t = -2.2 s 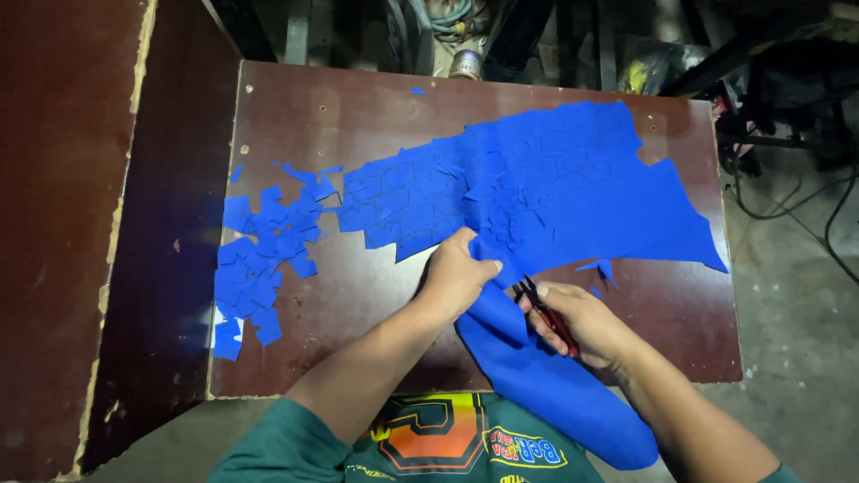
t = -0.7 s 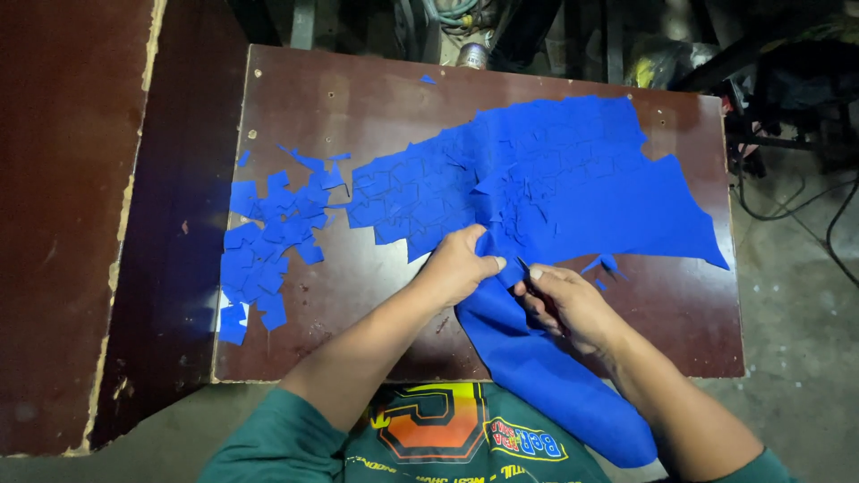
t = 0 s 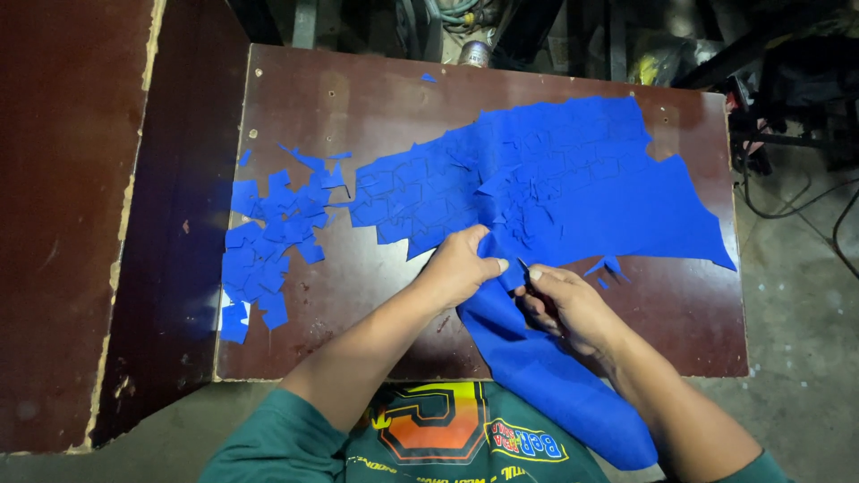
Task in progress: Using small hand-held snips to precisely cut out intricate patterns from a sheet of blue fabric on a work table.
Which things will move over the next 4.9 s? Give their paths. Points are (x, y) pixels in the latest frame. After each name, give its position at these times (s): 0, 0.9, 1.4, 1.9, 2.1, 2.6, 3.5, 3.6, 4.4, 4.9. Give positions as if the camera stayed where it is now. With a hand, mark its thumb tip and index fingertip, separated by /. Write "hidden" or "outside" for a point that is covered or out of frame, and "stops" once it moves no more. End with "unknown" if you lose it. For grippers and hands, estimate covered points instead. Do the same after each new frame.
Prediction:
small red-handled snips: (538, 286) (528, 273) (523, 269) (517, 273) (515, 274) (517, 276) (545, 203) (548, 203) (580, 213) (592, 224)
blue fabric sheet with traced patterns: (537, 182) (550, 183) (549, 181) (545, 186) (543, 186) (550, 190) (562, 163) (569, 158) (695, 239) (695, 239)
long plain blue fabric offcut: (553, 380) (555, 381) (555, 381) (555, 383) (556, 382) (554, 383) (536, 340) (542, 346) (543, 326) (515, 200)
left hand: (504, 264)/(503, 250) (507, 262)/(502, 261) (505, 264)/(501, 267) (500, 275)/(496, 277) (493, 273)/(494, 274) (497, 277)/(495, 283) (477, 203)/(475, 203) (480, 213)/(484, 208) (546, 352)/(518, 257) (474, 176)/(477, 165)
right hand: (526, 271)/(522, 293) (517, 262)/(525, 285) (511, 261)/(520, 290) (508, 268)/(524, 296) (506, 272)/(523, 296) (508, 275)/(514, 300) (544, 185)/(530, 195) (546, 187)/(532, 198) (584, 200)/(564, 208) (599, 199)/(575, 209)

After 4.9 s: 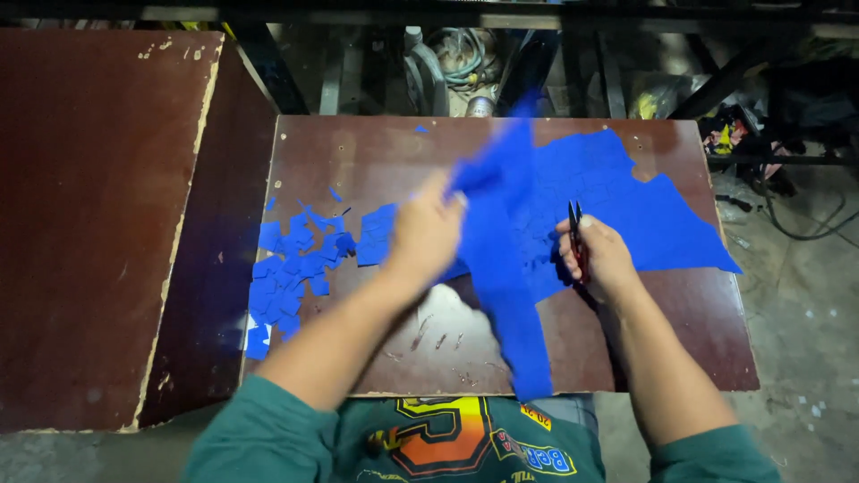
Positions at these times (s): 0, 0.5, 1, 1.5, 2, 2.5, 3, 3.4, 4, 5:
small red-handled snips: (577, 241) (575, 241) (579, 260) (585, 259) (585, 251) (556, 263) (567, 256) (577, 257) (525, 272) (559, 264)
blue fabric sheet with traced patterns: (553, 212) (553, 212) (553, 212) (553, 212) (553, 212) (553, 212) (553, 212) (538, 228) (546, 219) (548, 208)
long plain blue fabric offcut: (499, 221) (410, 179) (343, 147) (335, 150) (356, 85) (119, 67) outside (95, 213) stops
right hand: (580, 217)/(561, 229) (578, 220)/(559, 231) (578, 245)/(563, 253) (588, 249)/(569, 255) (585, 241)/(572, 255) (554, 254)/(546, 264) (566, 247)/(563, 258) (574, 254)/(565, 251) (516, 279)/(532, 259) (556, 261)/(565, 261)

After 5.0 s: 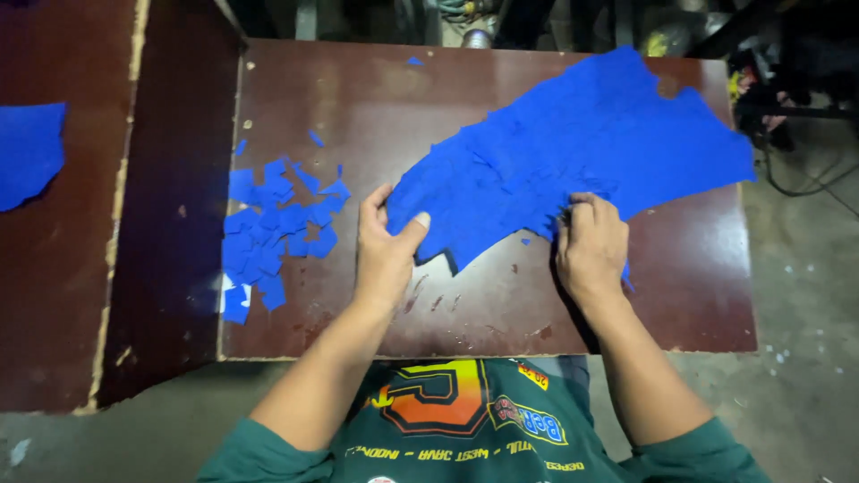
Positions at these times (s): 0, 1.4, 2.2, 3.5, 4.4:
small red-handled snips: (565, 217) (525, 274) (505, 191) (521, 245) (548, 304)
blue fabric sheet with traced patterns: (570, 156) (596, 156) (539, 116) (527, 131) (498, 119)
left hand: (421, 219)/(387, 192) (455, 222)/(448, 226) (456, 261)/(446, 252) (497, 275)/(485, 268) (484, 237)/(475, 222)
right hand: (562, 214)/(572, 214) (528, 249)/(513, 248) (502, 196)/(512, 179) (512, 254)/(513, 226) (554, 271)/(530, 266)

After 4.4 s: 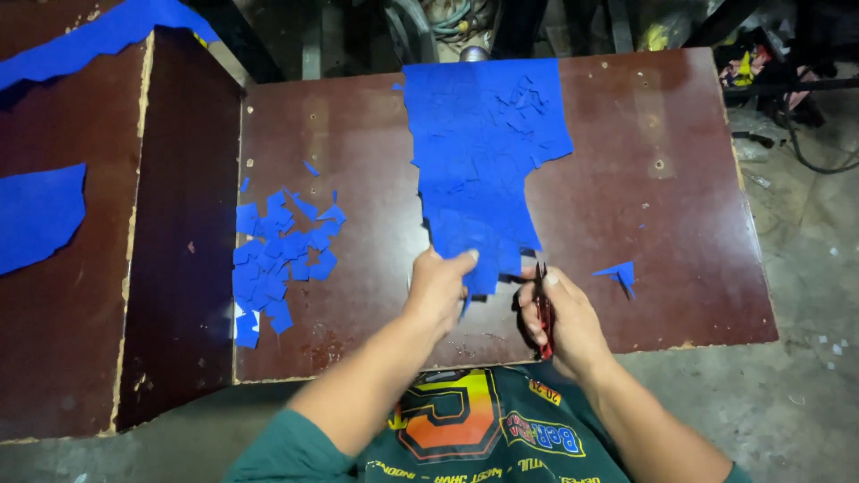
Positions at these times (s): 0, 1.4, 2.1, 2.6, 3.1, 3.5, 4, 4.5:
small red-handled snips: (542, 309) (530, 319) (525, 311) (521, 306) (523, 313) (520, 311) stops
blue fabric sheet with traced patterns: (483, 134) (463, 143) stops
left hand: (476, 248)/(468, 234) (474, 276)/(472, 269) (470, 276)/(468, 267) (472, 275)/(471, 264) (476, 270)/(475, 258) (470, 276)/(468, 261) (475, 276)/(474, 265) (471, 280)/(469, 272)
right hand: (545, 275)/(522, 273) (526, 289)/(510, 288) (520, 286)/(502, 297) stops

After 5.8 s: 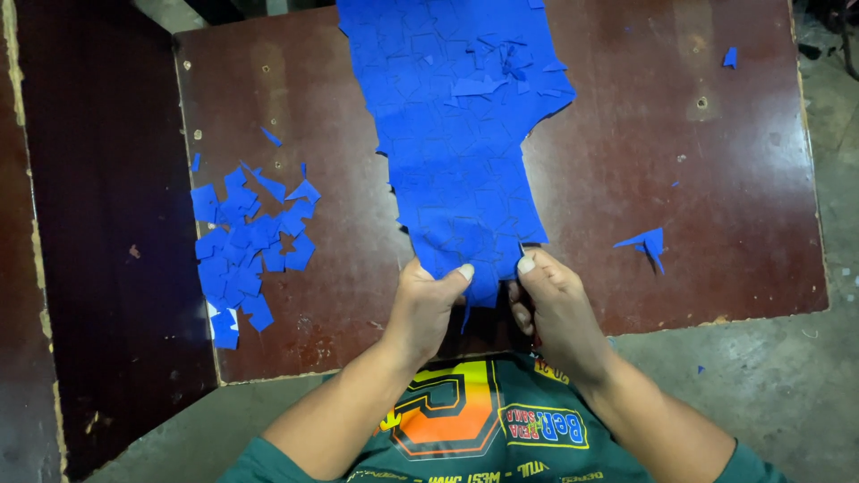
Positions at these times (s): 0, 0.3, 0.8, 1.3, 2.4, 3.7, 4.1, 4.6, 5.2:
small red-handled snips: (528, 283) (527, 279) (527, 274) (528, 272) (466, 212) (496, 274) (490, 275) (481, 264) (472, 253)
blue fabric sheet with traced patterns: (458, 95) (460, 96) (462, 95) (462, 96) (459, 98) (577, 105) (577, 93) (581, 94) (574, 90)
left hand: (476, 262)/(477, 253) (474, 262)/(476, 251) (474, 265)/(477, 256) (475, 266)/(476, 261) (402, 249)/(403, 240) (435, 237)/(433, 227) (437, 209)/(439, 206) (433, 219)/(437, 222) (437, 217)/(441, 224)
right hand: (517, 256)/(509, 288) (519, 255)/(511, 287) (522, 252)/(514, 283) (520, 250)/(515, 279) (471, 225)/(470, 194) (493, 254)/(472, 249) (477, 243)/(458, 252) (468, 233)/(448, 242) (464, 228)/(446, 240)

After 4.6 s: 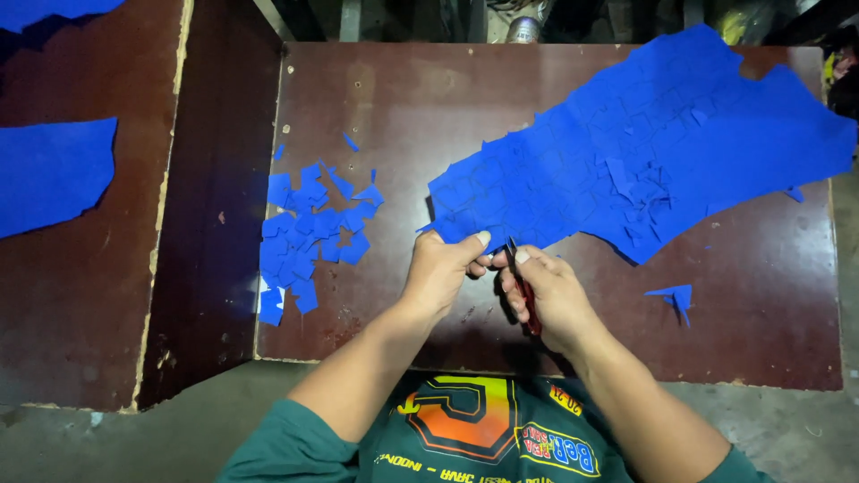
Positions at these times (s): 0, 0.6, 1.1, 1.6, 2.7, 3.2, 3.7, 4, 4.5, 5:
small red-handled snips: (523, 286) (517, 274) (516, 273) (517, 270) (563, 195) (555, 239) (507, 249) (504, 247) (500, 246) (508, 253)
blue fabric sheet with traced patterns: (642, 150) (637, 146) (637, 147) (638, 148) (641, 158) (626, 292) (607, 277) (597, 276) (587, 276) (590, 278)
left hand: (486, 237)/(489, 241) (491, 236)/(492, 243) (490, 239)/(491, 249) (494, 240)/(491, 252) (481, 244)/(481, 252) (467, 215)/(472, 214) (469, 206)/(472, 201) (473, 214)/(472, 207) (465, 213)/(466, 208) (465, 211)/(467, 207)
right hand: (517, 255)/(495, 260) (514, 250)/(495, 258) (513, 249)/(494, 260) (513, 246)/(498, 262) (565, 202)/(572, 183) (548, 247)/(556, 247) (498, 233)/(490, 252) (495, 229)/(487, 251) (492, 230)/(482, 249) (494, 228)/(483, 244)

